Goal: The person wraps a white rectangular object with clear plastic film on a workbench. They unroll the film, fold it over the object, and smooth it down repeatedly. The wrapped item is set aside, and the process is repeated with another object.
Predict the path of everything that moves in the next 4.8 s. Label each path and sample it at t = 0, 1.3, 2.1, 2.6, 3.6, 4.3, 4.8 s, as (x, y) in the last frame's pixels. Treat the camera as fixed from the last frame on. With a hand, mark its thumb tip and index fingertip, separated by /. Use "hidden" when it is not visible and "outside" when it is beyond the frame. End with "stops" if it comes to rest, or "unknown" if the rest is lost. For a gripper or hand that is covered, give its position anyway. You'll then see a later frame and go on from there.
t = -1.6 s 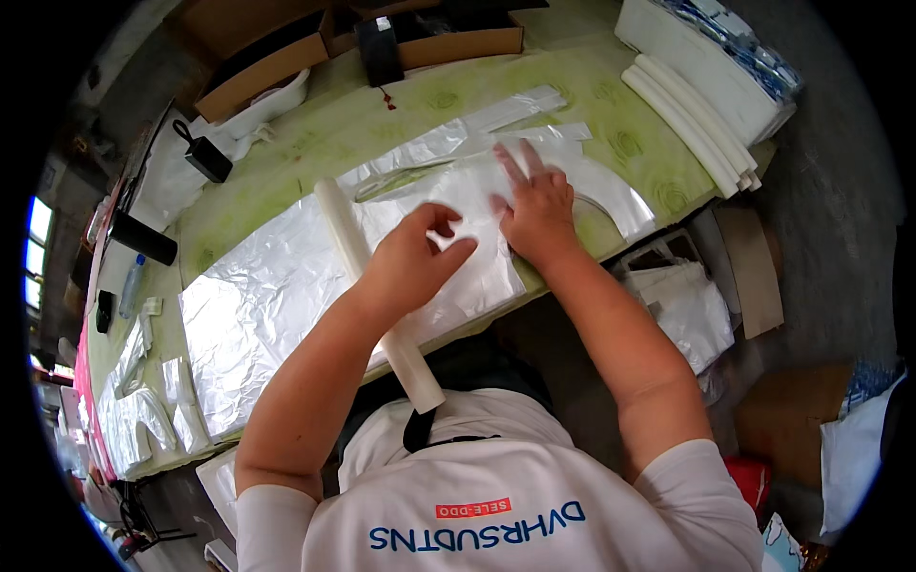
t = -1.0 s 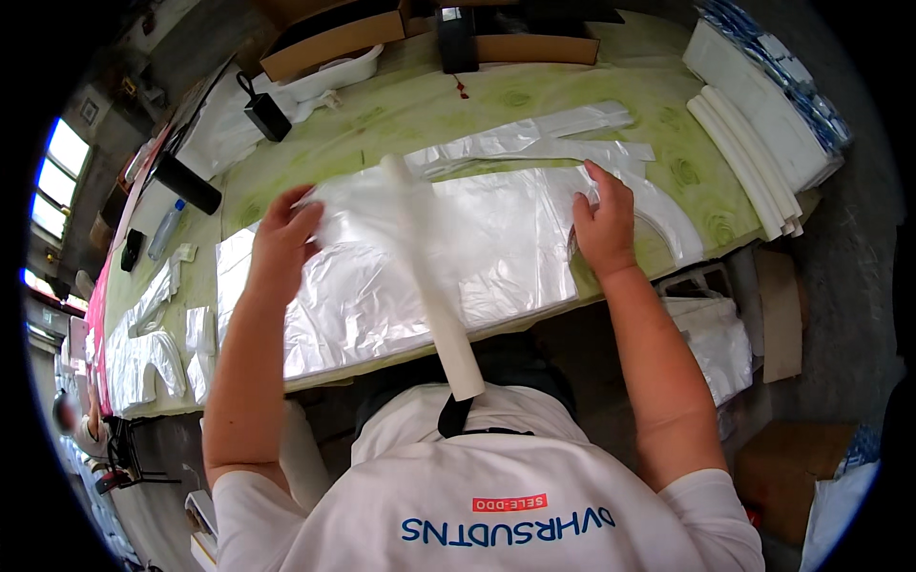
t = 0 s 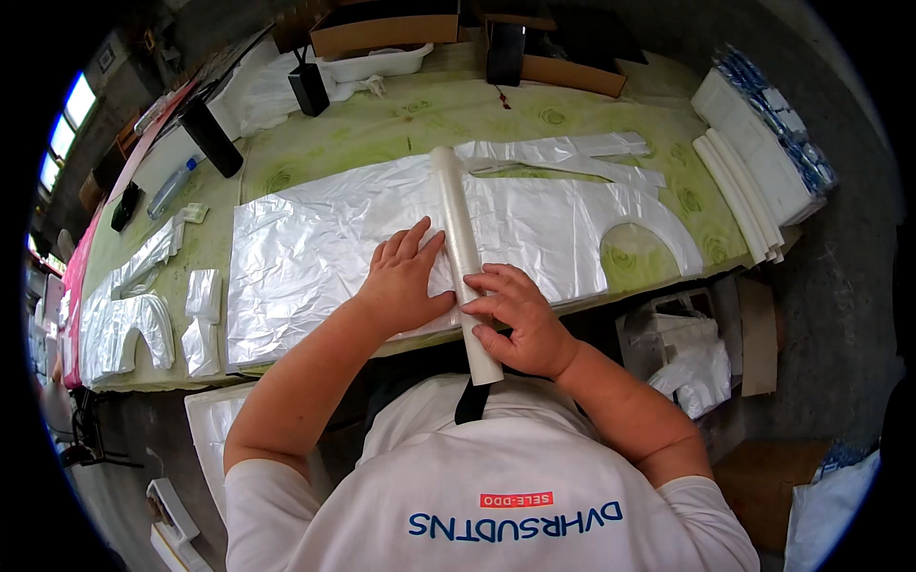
white cardboard tube: (464, 263) (397, 277) (397, 274) (379, 279) (234, 313) (400, 314) (419, 322)
translucent white plastic apron: (429, 257) (398, 257) (393, 251) (376, 257) (232, 286) (389, 278) (410, 283)
left hand: (445, 295)/(435, 241) (410, 299)/(411, 258) (394, 285)/(396, 250) (384, 297)/(393, 279) (265, 310)/(226, 276) (402, 299)/(365, 263) (453, 371)/(398, 318)
right hand: (482, 334)/(471, 312) (519, 152)/(536, 137) (439, 238)/(435, 188) (428, 343)/(413, 328) (481, 372)/(468, 367) (467, 358)/(455, 334) (429, 337)/(415, 347)

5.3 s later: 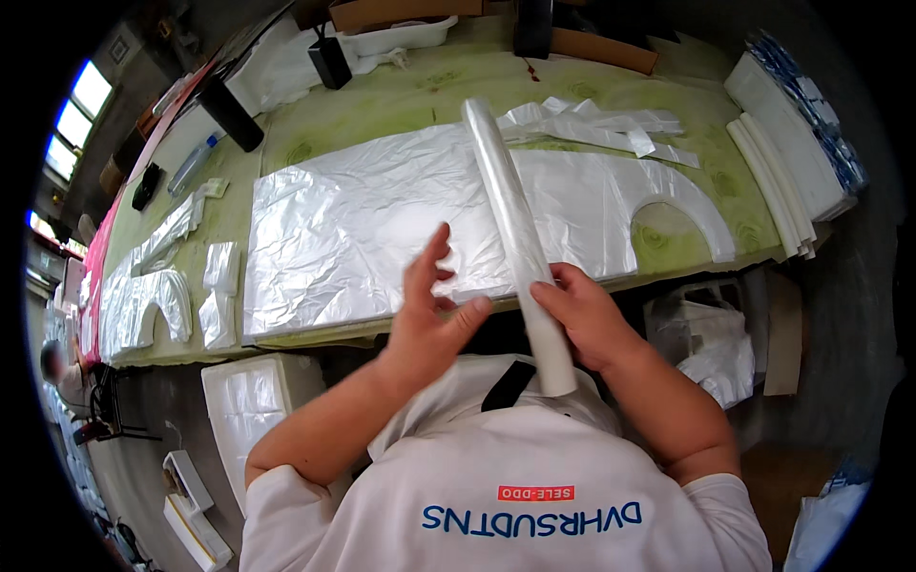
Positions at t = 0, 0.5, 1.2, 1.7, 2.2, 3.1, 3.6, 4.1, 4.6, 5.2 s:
white cardboard tube: (518, 240) (538, 284) (536, 285) (623, 381) (520, 250) (574, 159) stops
translucent white plastic apron: (507, 212) (521, 262) (509, 248) (494, 229) (487, 265) (479, 235) (469, 236) (484, 273) (492, 281) (490, 261)
left hand: (479, 302)/(438, 230) (468, 186)/(449, 177) (436, 159)/(435, 162) (440, 140)/(420, 120) (479, 325)/(512, 283) (484, 286)/(448, 215) (484, 285)/(471, 214) (473, 326)/(490, 269) (457, 300)/(469, 278) (476, 271)/(469, 233)
right hand: (533, 285)/(529, 277) (575, 345)/(568, 323) (575, 377)/(579, 341) (671, 455)/(667, 420) (618, 276)/(614, 239) (504, 281)/(505, 267) (500, 253)/(503, 238) (518, 304)/(515, 276) (526, 298)/(515, 278) (510, 264)/(517, 262)

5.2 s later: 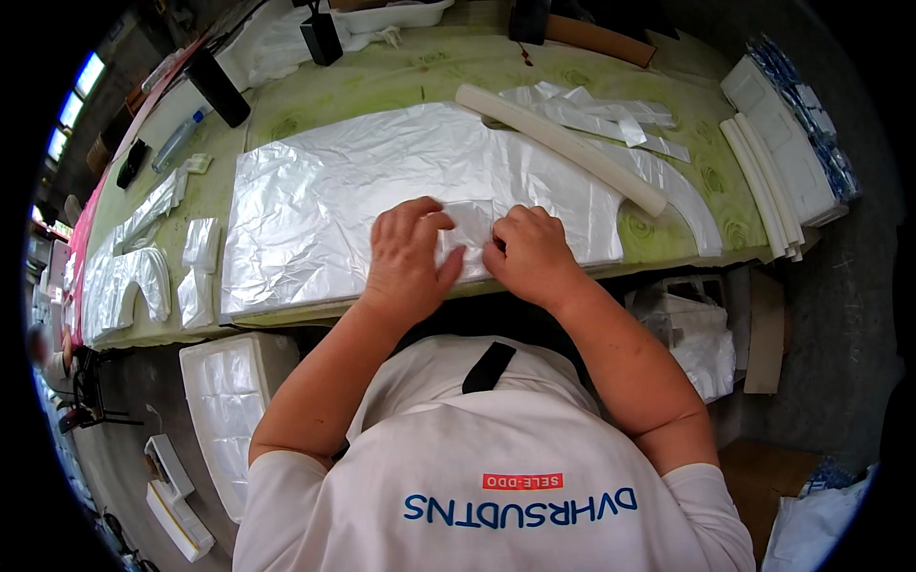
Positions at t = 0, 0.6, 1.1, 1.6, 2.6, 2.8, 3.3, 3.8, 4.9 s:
white cardboard tube: (564, 146) (564, 146) (564, 146) (564, 146) (559, 153) (574, 163) (496, 205) stops
translucent white plastic apron: (472, 242) (472, 252) (464, 312) (270, 268) (196, 299) stops
translucent white plastic apron: (426, 189) (426, 189) (426, 189) (426, 189) (426, 189) (426, 189) (426, 189) (490, 215) (505, 206)
left hand: (458, 252)/(452, 212) (455, 308)/(465, 302) (439, 295)/(442, 282) (250, 286)/(252, 271) (340, 253)/(340, 237) (499, 233)/(508, 198) (516, 242)/(535, 217) (573, 238)/(567, 221) (570, 110)/(564, 110)
right hand: (493, 245)/(500, 244) (496, 265)/(484, 227) (482, 289)/(485, 267) (497, 284)/(497, 267) (622, 231)/(621, 194) (612, 258)/(615, 213) (505, 329)/(518, 268) (563, 318)/(563, 297) (629, 179)/(634, 156)

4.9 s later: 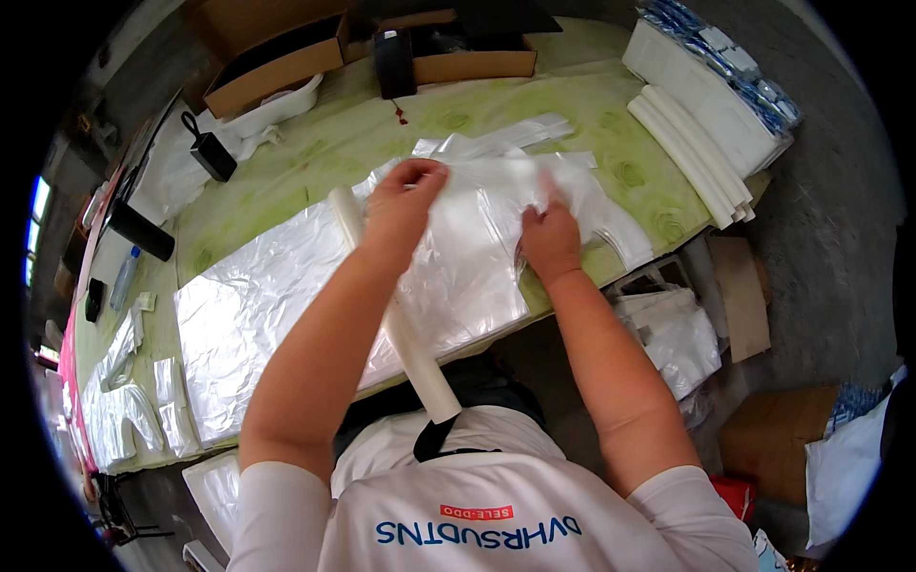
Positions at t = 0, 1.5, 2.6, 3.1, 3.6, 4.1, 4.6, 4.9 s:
white cardboard tube: (391, 303) (345, 325) (323, 336) (312, 339) (267, 356) (205, 375) (195, 383) (191, 382)
translucent white plastic apron: (422, 272) (359, 294) (342, 300) (335, 293) (287, 311) (216, 337) (200, 343) (195, 338)
left hand: (438, 171)/(435, 171) (352, 311)/(350, 292) (342, 358)/(335, 322) (265, 336)/(255, 320) (257, 359)/(249, 353) (233, 383)/(203, 349) (213, 397)/(184, 360) (200, 390)/(174, 358)
right hand: (535, 210)/(534, 183) (407, 335)/(397, 312) (469, 229)/(464, 191) (305, 377)/(275, 335) (383, 413)/(361, 412) (391, 426)/(370, 427) (398, 422)/(379, 423) (396, 422)/(377, 422)

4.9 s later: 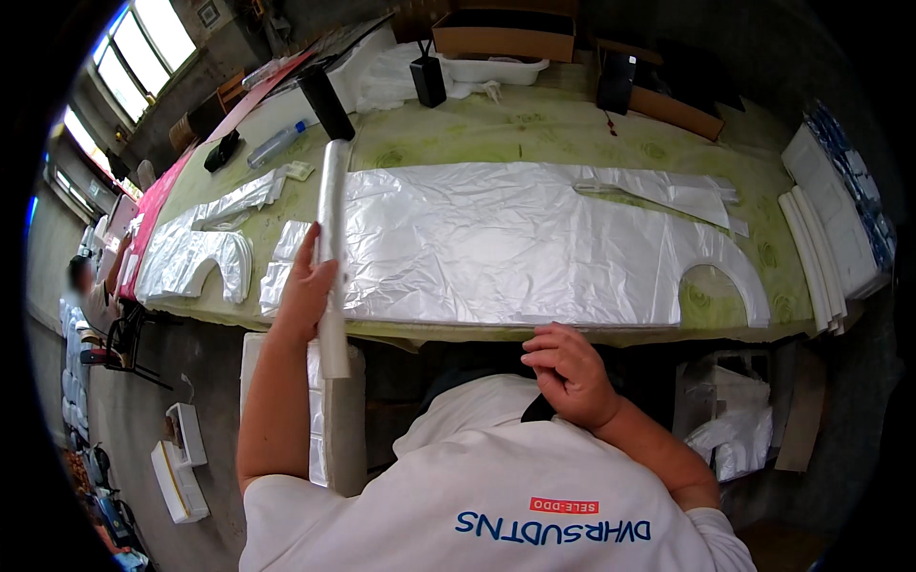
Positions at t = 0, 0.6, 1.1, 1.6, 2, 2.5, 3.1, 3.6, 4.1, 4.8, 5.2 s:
white cardboard tube: (331, 255) (503, 302) (504, 300) (537, 296) (557, 314) (536, 299) (631, 434) (585, 300) (592, 199) (598, 211) (598, 211)
translucent white plastic apron: (331, 229) (501, 276) (501, 272) (527, 271) (545, 287) (527, 285) (522, 271) (527, 296) (522, 299) (523, 277) (524, 317)
left hand: (337, 266)/(321, 227) (522, 355)/(484, 296) (521, 364)/(484, 308) (521, 317)/(501, 251) (503, 220)/(484, 205) (476, 190)/(474, 198) (480, 180)/(470, 171) (510, 353)/(544, 302) (517, 344)/(557, 331) (522, 336)/(515, 270) (505, 327)/(527, 305)
right hand: (541, 369)/(530, 360) (545, 337)/(537, 328) (528, 333)/(518, 339) (560, 339)/(561, 322) (591, 376)/(593, 347) (570, 375)/(575, 338) (665, 510)/(668, 480) (659, 383)/(665, 341) (634, 263)/(636, 223) (532, 315)/(534, 307) (535, 356)/(517, 347)

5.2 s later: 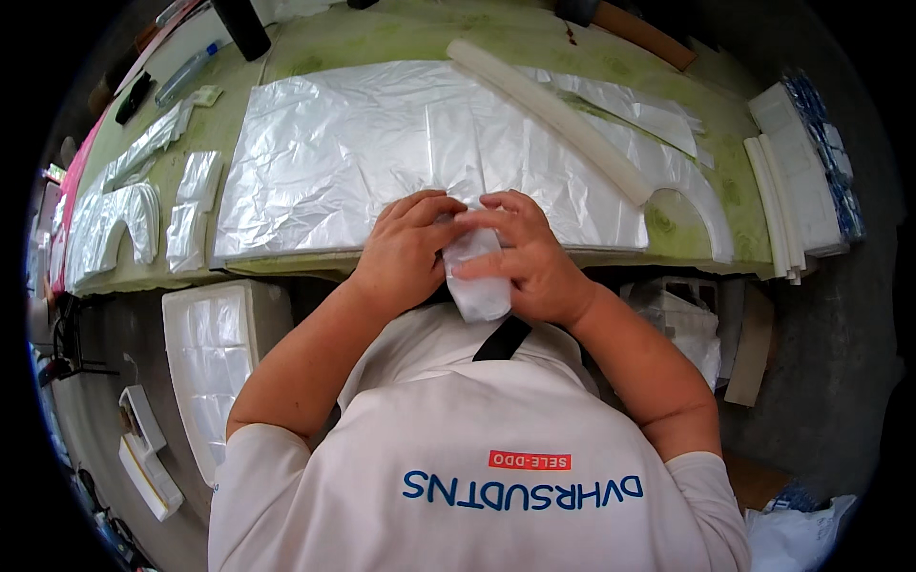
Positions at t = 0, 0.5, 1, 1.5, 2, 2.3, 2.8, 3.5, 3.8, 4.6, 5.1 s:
translucent white plastic apron: (468, 236) (466, 213) (462, 186) (467, 169) (457, 174) (451, 191) (448, 226) (455, 199) (458, 204) (460, 303) (466, 293)
left hand: (444, 248)/(470, 221) (447, 244)/(462, 208) (435, 212)/(407, 142) (469, 222)/(474, 168) (487, 237)/(468, 166) (459, 250)/(446, 179) (412, 245)/(436, 224) (457, 230)/(455, 173) (467, 249)/(462, 188) (449, 297)/(455, 272) (446, 294)/(442, 274)
right hand: (483, 282)/(463, 273) (496, 252)/(483, 222) (487, 196)/(496, 180) (484, 190)/(499, 181) (480, 204)/(491, 193) (484, 227)/(488, 214) (491, 252)/(472, 227) (474, 211)/(482, 201) (474, 204)/(475, 164) (463, 281)/(467, 271) (485, 265)/(498, 256)

